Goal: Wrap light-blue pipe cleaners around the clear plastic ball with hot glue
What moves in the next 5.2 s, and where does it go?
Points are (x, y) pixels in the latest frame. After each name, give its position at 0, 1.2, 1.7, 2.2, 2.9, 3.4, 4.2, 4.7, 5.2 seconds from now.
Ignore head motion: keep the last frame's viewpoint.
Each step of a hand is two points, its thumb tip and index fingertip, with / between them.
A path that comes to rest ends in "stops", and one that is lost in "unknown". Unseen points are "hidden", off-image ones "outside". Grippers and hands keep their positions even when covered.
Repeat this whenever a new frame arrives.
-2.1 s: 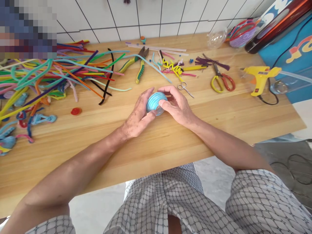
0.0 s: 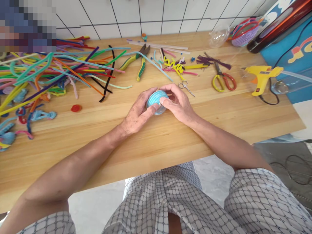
clear plastic ball wrapped in light-blue pipe cleaners: (157, 102) (158, 102) (157, 103) (158, 103) (159, 104) (159, 103) (142, 91) (140, 91) (147, 94)
left hand: (158, 107)/(158, 89) (158, 108)/(158, 90) (159, 107)/(159, 92) (159, 108)/(157, 93) (161, 110)/(161, 93) (160, 109)/(160, 92) (133, 85)/(141, 84) (134, 85)/(135, 84) (142, 91)/(144, 85)
right hand: (157, 99)/(158, 92) (157, 99)/(159, 92) (157, 101)/(158, 92) (173, 81)/(171, 89) (182, 85)/(186, 81) (187, 88)/(187, 83) unknown

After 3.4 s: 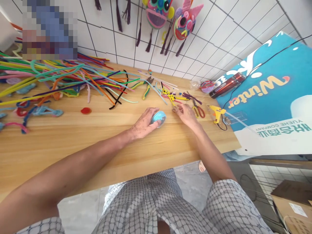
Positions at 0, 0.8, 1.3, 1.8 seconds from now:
clear plastic ball wrapped in light-blue pipe cleaners: (158, 118) (148, 108) (147, 107) (151, 110)
left hand: (159, 122)/(160, 111) (144, 102)/(148, 102) (145, 103)/(144, 102) (149, 108)/(149, 103)

